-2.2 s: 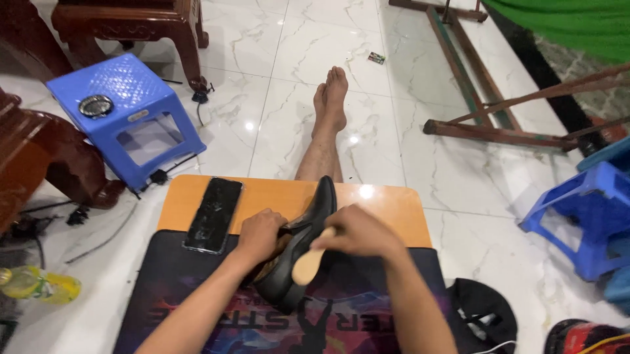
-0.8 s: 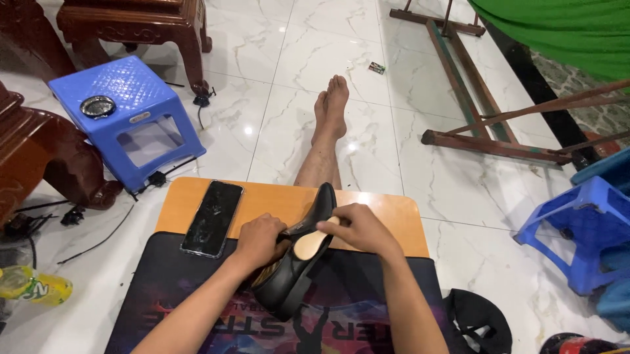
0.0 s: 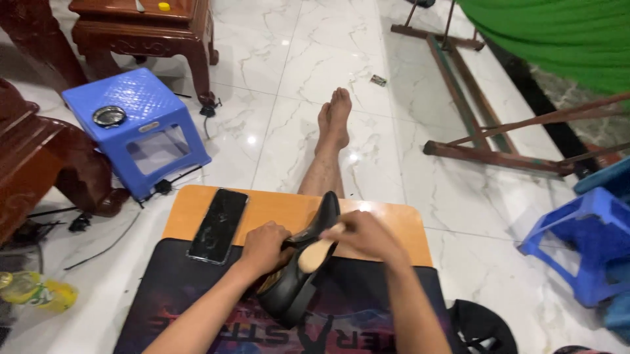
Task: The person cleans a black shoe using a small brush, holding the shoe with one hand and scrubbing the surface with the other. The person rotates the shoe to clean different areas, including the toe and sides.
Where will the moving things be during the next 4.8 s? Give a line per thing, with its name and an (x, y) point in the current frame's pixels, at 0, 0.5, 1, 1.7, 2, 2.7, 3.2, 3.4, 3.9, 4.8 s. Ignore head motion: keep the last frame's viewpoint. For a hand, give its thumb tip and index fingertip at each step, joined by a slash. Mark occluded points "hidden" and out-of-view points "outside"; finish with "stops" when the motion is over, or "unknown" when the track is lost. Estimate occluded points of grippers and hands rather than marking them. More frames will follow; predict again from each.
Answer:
black leather shoe: (298, 264) (298, 260) (291, 265) (286, 275) (282, 276) (295, 271) (295, 272) (280, 284) (279, 288) (277, 289)
small wooden shoe brush: (318, 252) (328, 236) (306, 262) hidden hidden hidden hidden hidden hidden hidden
right hand: (322, 235)/(341, 243) (337, 223)/(361, 233) (309, 249)/(330, 246) (284, 248)/(291, 240) (295, 247)/(293, 234) (310, 237)/(318, 206) (313, 237)/(323, 206) (288, 259)/(288, 224) (288, 265)/(290, 230) (282, 267)/(286, 234)

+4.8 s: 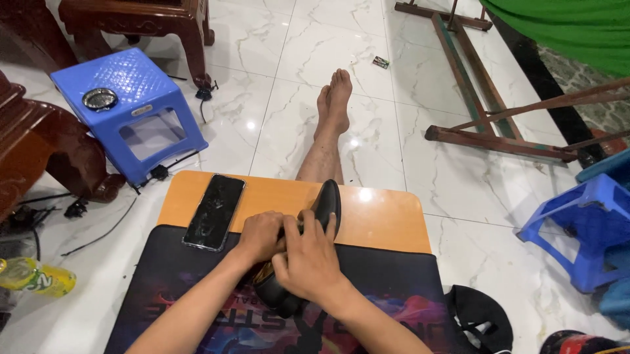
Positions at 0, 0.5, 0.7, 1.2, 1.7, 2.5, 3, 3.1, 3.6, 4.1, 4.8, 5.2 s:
black leather shoe: (278, 275) (320, 213) (298, 255) (299, 257) (291, 262) (301, 255) (318, 246) (316, 245) (316, 245) (300, 261) (291, 270) (292, 277)
small wooden shoe brush: hidden hidden hidden hidden hidden hidden (357, 209) (357, 195) (347, 188) (307, 214) (309, 200) (303, 239)
left hand: (288, 236)/(283, 231) (290, 235)/(283, 236) (287, 236)/(282, 235) (286, 237)/(283, 237) (285, 237)/(285, 230) (289, 237)/(282, 238) (300, 243)/(289, 237) (302, 242)/(288, 234) (293, 214)/(291, 201) (276, 205)/(296, 210) (282, 200)/(301, 214) (289, 209)/(302, 225)
right hand: (281, 254)/(286, 221) (279, 265)/(277, 228) (325, 220)/(338, 188) (322, 225)/(332, 195) (308, 234)/(314, 201) (333, 202)/(346, 177) (367, 175)/(353, 198) (367, 172)/(346, 199) (372, 173)/(336, 197) (308, 217)/(308, 208) (300, 212)/(313, 199) (298, 255)/(304, 233)

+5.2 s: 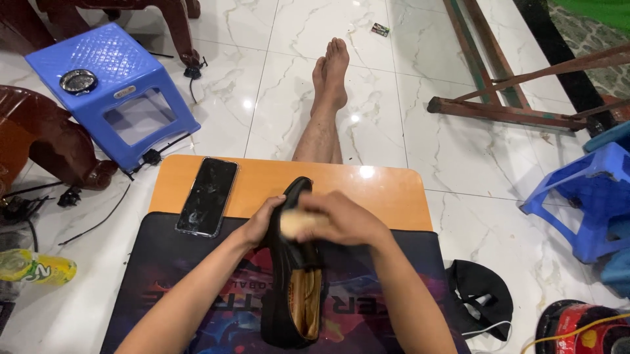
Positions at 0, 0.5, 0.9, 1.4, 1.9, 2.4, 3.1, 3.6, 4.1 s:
black leather shoe: (290, 262) (290, 265) (288, 260) (290, 279) (290, 265) stops
small wooden shoe brush: (299, 224) (302, 216) (297, 280) (298, 256) (298, 215) (299, 221) (307, 205) (307, 201) (304, 206)
left hand: (286, 192)/(300, 208) (286, 196)/(303, 207) (293, 198)/(308, 187) (293, 202)/(312, 195) (287, 200)/(305, 200) stops
right hand: (294, 241)/(301, 219) (304, 231)/(308, 204) (299, 297)/(296, 274) (300, 273)/(292, 248) (301, 231)/(301, 205) (301, 235)/(305, 208) (307, 217)/(314, 201) (307, 212)/(318, 199) (301, 217)/(313, 203)

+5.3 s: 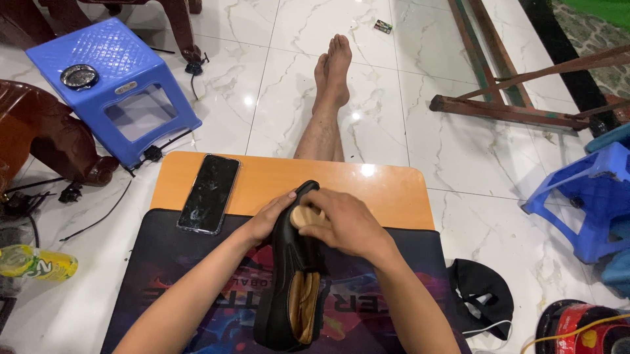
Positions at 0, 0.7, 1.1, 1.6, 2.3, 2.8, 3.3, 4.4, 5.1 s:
small wooden shoe brush: (306, 217) (316, 202) (305, 244) (303, 231) (297, 240) (300, 255) (304, 251) (304, 238) (311, 203)
right hand: (303, 232)/(303, 204) (316, 217)/(315, 189) (304, 264)/(301, 236) (305, 246)/(301, 222) (296, 256)/(290, 232) (304, 275)/(288, 248) (306, 272)/(293, 244) (303, 257)/(293, 229) (312, 218)/(308, 196)

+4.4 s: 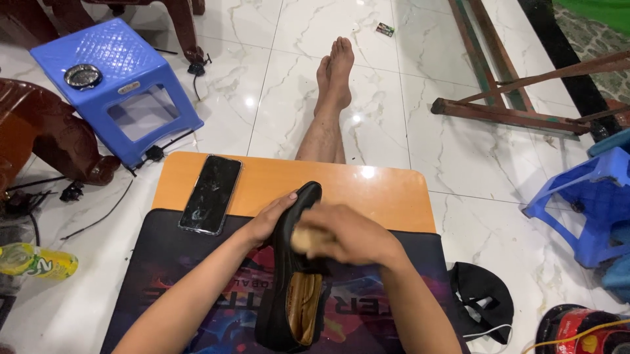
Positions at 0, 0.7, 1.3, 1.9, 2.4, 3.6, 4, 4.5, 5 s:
black leather shoe: (289, 266) (291, 265) (295, 260) (289, 266) (283, 269) (272, 287) (267, 297) (277, 246) (278, 232)
small wooden shoe brush: (308, 239) (315, 204) (311, 201) (310, 201) (282, 224) (264, 249) (259, 262) (245, 297) (258, 294)
left hand: (290, 196)/(306, 195) (289, 195)/(305, 192) (290, 188)/(306, 188) (289, 194)/(309, 194) (285, 194)/(306, 192) (290, 234)/(293, 199) (282, 197)/(304, 204) stops
right hand: (307, 258)/(297, 230) (316, 219)/(312, 198) (315, 215)/(312, 195) (310, 216)/(301, 191) (280, 244)/(265, 224) (255, 268)/(245, 248) (251, 282)/(250, 244) (240, 324)/(236, 289) (257, 322)/(252, 284)

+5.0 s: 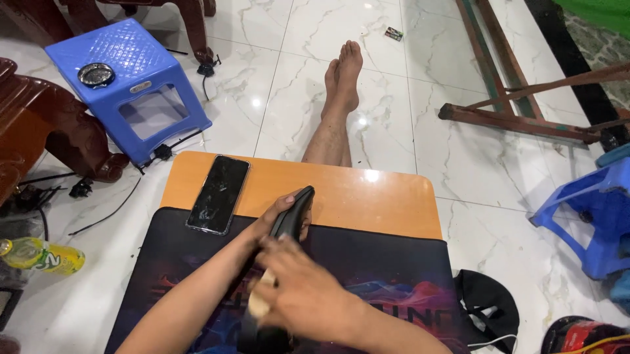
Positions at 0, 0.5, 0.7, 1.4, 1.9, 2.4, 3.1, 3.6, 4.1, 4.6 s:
black leather shoe: (282, 234) (291, 223) (294, 220) (294, 229) (294, 229) (297, 227) (293, 237) (292, 238) (285, 288) (282, 290)
small wooden shoe brush: (262, 295) (267, 289) (270, 288) (273, 299) (274, 286) (267, 302) (270, 310) (268, 312) (286, 265) (279, 260)
right hand: (261, 323)/(256, 285) (267, 310)/(261, 279) (267, 313)/(265, 276) (277, 317)/(261, 294) (268, 310)/(266, 276) (267, 313)/(263, 291) (276, 321)/(268, 303) (272, 320)/(263, 304) (282, 291)/(275, 255) (272, 281)/(271, 247)

